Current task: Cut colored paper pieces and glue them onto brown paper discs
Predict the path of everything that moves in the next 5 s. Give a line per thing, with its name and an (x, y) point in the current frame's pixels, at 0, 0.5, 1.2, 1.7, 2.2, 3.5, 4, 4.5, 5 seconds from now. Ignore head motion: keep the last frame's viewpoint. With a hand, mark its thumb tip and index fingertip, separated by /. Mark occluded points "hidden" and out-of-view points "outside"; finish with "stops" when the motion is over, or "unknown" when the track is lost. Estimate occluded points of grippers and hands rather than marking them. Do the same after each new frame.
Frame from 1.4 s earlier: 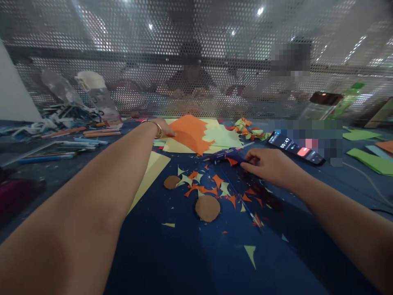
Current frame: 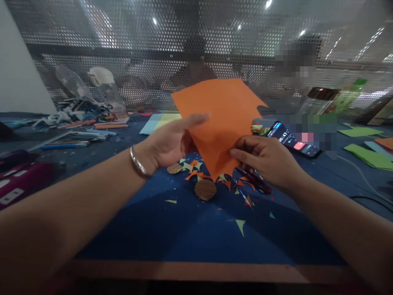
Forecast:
orange paper sheet: (220, 121) (181, 135) (180, 135) (179, 136) (180, 137) (183, 140) (177, 137) (170, 134) (174, 137)
large brown paper disc: (205, 190) (205, 190) (212, 161) (209, 164) (208, 166) (210, 161) (203, 152) (197, 144) (205, 151)
dark-handled scissors: (255, 180) (255, 180) (255, 180) (255, 180) (255, 180) (255, 180) (255, 180) (252, 180) (249, 170)
left hand: (208, 108)/(213, 113) (199, 135)/(204, 136) (206, 149)/(216, 148) (208, 153)/(221, 152) (212, 165)/(223, 153) (216, 158)/(220, 156) unknown
right hand: (231, 151)/(236, 158) (212, 197)/(210, 179) (217, 171)/(218, 155) (216, 173)/(214, 158) (218, 176)/(214, 159) (224, 156)/(227, 150) (236, 149)/(237, 144) (247, 176)/(258, 180) (242, 164)/(247, 167)

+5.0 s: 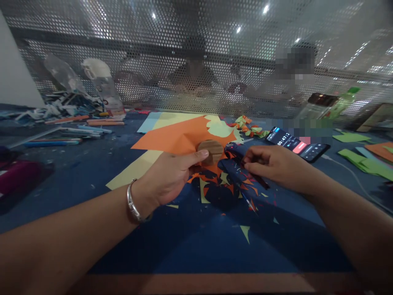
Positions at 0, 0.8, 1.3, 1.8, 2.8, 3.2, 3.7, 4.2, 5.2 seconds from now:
orange paper sheet: (181, 138) (180, 139) (183, 139) (187, 141) (189, 137) (190, 136) (190, 134) (195, 134) (198, 137)
large brown paper disc: (210, 152) (212, 151) (214, 154) (218, 156) (218, 159) (218, 159) (219, 160) (216, 161) (221, 164)
dark-handled scissors: (253, 173) (240, 161) (238, 161) (239, 161) (238, 162) (238, 161) (238, 161) (237, 161) (241, 162)
left hand: (213, 150)/(219, 146) (213, 149)/(220, 145) (215, 151)/(224, 148) (221, 154)/(229, 152) unknown
right hand: (246, 166)/(251, 170) (237, 153)/(236, 157) (236, 153)/(239, 167) (238, 155)/(248, 172) (237, 159)/(249, 176) (236, 159)/(248, 176) (238, 158)/(252, 178) (237, 159)/(250, 178) (240, 162)/(249, 177)

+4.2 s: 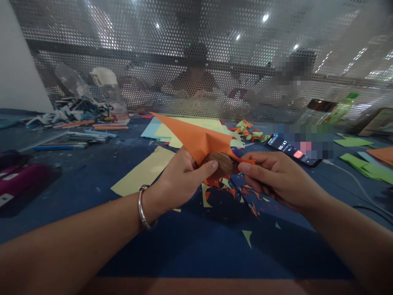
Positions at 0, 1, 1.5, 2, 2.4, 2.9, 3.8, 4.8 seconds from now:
orange paper sheet: (198, 139) (201, 142) (197, 136) (208, 143) (211, 139) (212, 138) (215, 134) (222, 134)
large brown paper disc: (219, 166) (223, 168) (212, 158) (219, 169) (219, 172) (211, 160) (216, 162) (214, 164)
dark-handled scissors: (238, 166) (242, 167) (247, 150) (252, 151) (245, 160) (245, 156) (237, 162) (235, 164)
left hand: (227, 166)/(217, 171) (227, 165)/(191, 181) (222, 155)/(218, 162) (226, 165)/(233, 161) (232, 170)/(238, 157) (226, 158)/(223, 154) (232, 162)/(230, 158) (230, 165)/(225, 163)
right hand: (239, 164)/(252, 182) (241, 167)/(251, 182) (248, 160)/(243, 162) (246, 161)/(253, 154) (235, 168)/(246, 158) (237, 165)/(239, 156) (240, 158)/(251, 182) (238, 161)/(237, 180)

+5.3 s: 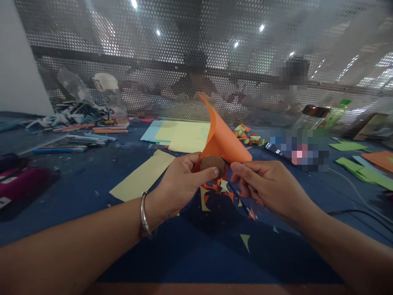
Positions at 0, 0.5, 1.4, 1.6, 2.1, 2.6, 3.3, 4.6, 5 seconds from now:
orange paper sheet: (222, 139) (227, 141) (231, 140) (235, 138) (234, 139) (239, 139) (243, 143) (239, 146) (239, 146)
large brown paper disc: (212, 167) (213, 167) (216, 169) (217, 170) (217, 172) (217, 171) (217, 172) (216, 176) (217, 176)
left hand: (229, 170)/(224, 167) (231, 170)/(224, 165) (232, 173)/(229, 168) (232, 174)/(230, 170) (231, 176)/(230, 172) (231, 178)/(232, 169) (229, 179)/(232, 173) (226, 185)/(234, 179) (226, 186)/(237, 178)
right hand: (231, 163)/(237, 185) (232, 163)/(238, 186) (235, 164)/(239, 186) (236, 165)/(240, 186) (237, 166)/(254, 191) (238, 165)/(256, 190) (239, 168)/(258, 190) (236, 171)/(249, 191) (236, 170)/(255, 191)

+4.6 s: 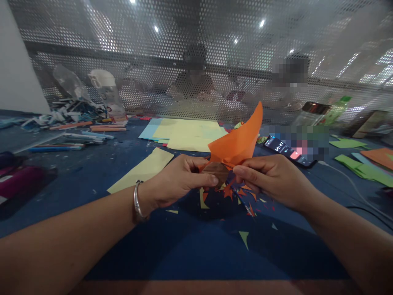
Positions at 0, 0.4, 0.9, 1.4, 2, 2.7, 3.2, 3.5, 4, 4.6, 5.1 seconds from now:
orange paper sheet: (238, 143) (238, 143) (237, 145) (234, 147) (233, 148) (233, 149) (234, 149) (233, 150) (235, 149) (238, 154) (238, 154)
large brown paper disc: (215, 174) (215, 173) (215, 175) (215, 176) (214, 176) (212, 178) (212, 178) (213, 179) (215, 183) (213, 176) (218, 168)
dark-handled scissors: (232, 168) (232, 168) (232, 170) (232, 171) (231, 171) (229, 173) (227, 172) (227, 172) (231, 163) (231, 162) (239, 159)
left hand: (224, 182)/(232, 176) (224, 183)/(235, 175) (224, 183)/(230, 180) (223, 184)/(229, 183) (218, 185)/(223, 184) (216, 187)/(228, 188) (215, 188)/(227, 191) (216, 188)/(227, 190) (217, 192)/(227, 196) (216, 188)/(225, 187) (230, 171)/(227, 175)
right hand: (235, 168)/(248, 188) (234, 167)/(254, 189) (234, 170)/(246, 187) (235, 172)/(245, 188) (233, 171)/(241, 187) (232, 175)/(239, 190) (230, 174)/(240, 189) (229, 172)/(244, 190) (233, 163)/(239, 180) (228, 171)/(231, 176) (229, 169)/(235, 174)

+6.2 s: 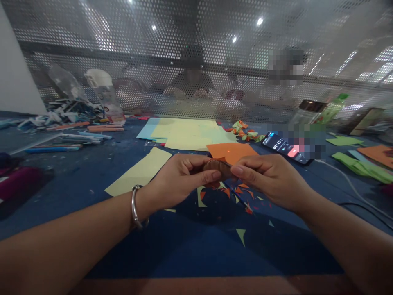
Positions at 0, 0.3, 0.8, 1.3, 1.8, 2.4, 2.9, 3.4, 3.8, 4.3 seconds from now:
large brown paper disc: (217, 170) (217, 171) (216, 174) (216, 176) (215, 177) (214, 180) (210, 176) (202, 190) (197, 193) (170, 205)
dark-handled scissors: (230, 166) (230, 167) (230, 168) (230, 169) (230, 170) (229, 171) (231, 160) (232, 161) (228, 173) (225, 194)
left hand: (225, 175)/(228, 177) (224, 176)/(227, 178) (225, 179)/(225, 185) (227, 179)/(214, 188) (226, 180)/(215, 189) (226, 184)/(221, 193) (225, 178)/(217, 174) (217, 181)/(199, 197) (209, 177)/(188, 200) (184, 190)/(155, 200)
right hand: (232, 167)/(240, 185) (233, 168)/(241, 185) (233, 170)/(241, 186) (232, 171)/(242, 186) (231, 172)/(239, 186) (229, 172)/(240, 189) (230, 161)/(248, 178) (228, 164)/(239, 176) (221, 178)/(241, 186) (223, 199)/(235, 200)

